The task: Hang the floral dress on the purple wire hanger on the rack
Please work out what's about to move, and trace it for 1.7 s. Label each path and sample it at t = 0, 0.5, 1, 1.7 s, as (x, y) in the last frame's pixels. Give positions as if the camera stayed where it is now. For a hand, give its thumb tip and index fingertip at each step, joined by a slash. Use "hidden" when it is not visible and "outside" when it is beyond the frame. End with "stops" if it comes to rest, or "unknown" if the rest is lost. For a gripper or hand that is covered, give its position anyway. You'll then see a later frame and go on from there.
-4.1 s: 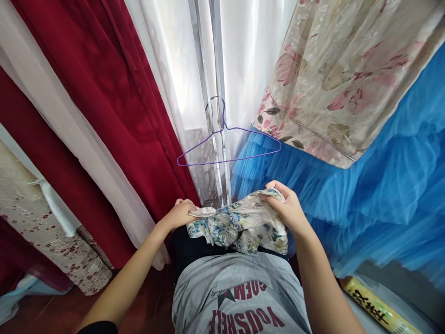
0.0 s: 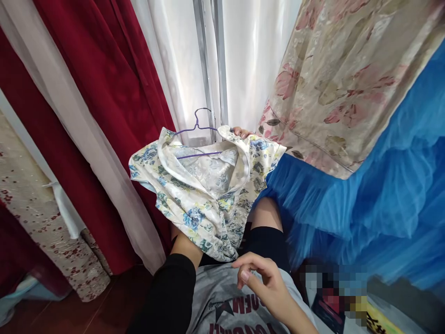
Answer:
white and blue floral dress: hidden hidden (214, 199) (225, 195)
right hand: (240, 271)/(232, 269) (241, 258)/(234, 264) (226, 216)/(229, 220) (235, 218)/(236, 228)

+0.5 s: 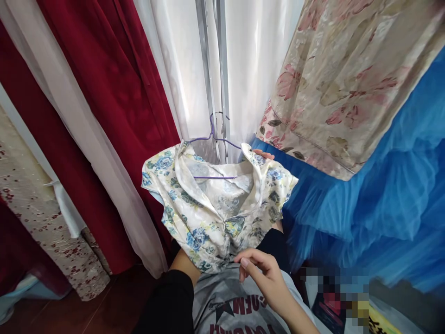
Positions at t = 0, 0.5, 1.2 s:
white and blue floral dress: hidden (214, 199) (226, 195)
right hand: (241, 258)/(234, 263) (226, 216)/(229, 220) (236, 218)/(236, 227)

